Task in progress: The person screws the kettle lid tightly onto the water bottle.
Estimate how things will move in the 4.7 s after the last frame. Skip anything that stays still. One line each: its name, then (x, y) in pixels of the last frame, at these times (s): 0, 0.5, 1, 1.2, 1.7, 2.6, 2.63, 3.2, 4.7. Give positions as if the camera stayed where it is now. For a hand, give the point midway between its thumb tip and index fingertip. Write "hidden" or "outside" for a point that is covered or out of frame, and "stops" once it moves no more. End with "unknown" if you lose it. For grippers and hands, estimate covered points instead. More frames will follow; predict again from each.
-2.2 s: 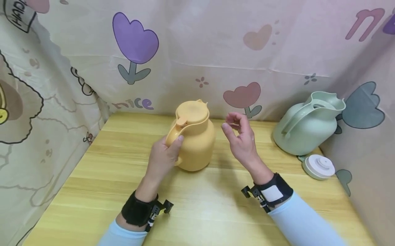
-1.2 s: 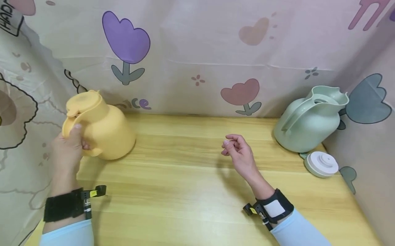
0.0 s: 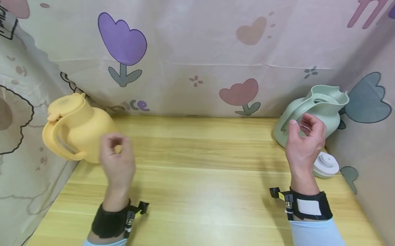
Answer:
green thermos jug: (310, 118) (310, 119) (299, 122) (290, 124) (246, 130) (199, 135) (199, 135) (197, 135) (186, 138)
green and white jug lid: (326, 165) (326, 165) (326, 165) (326, 165) (326, 165) (326, 165) (326, 165) (326, 165) (278, 147)
left hand: (125, 140) (183, 147) (188, 150) (188, 151) (196, 155) (197, 147) (198, 147) (208, 157) (176, 158)
right hand: (305, 118) (297, 118) (296, 120) (290, 124) (247, 139) (204, 153) (205, 154) (256, 146) (286, 145)

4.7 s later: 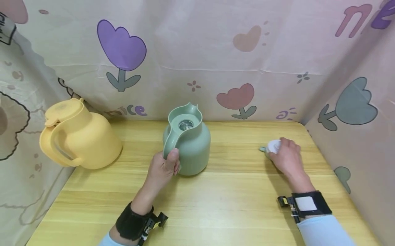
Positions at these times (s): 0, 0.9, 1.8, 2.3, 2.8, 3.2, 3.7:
green and white jug lid: (275, 148) (236, 148) (201, 95) (175, 117) stops
right hand: (282, 147) (244, 150) (212, 91) (178, 115) (178, 118) (178, 114) (182, 116)

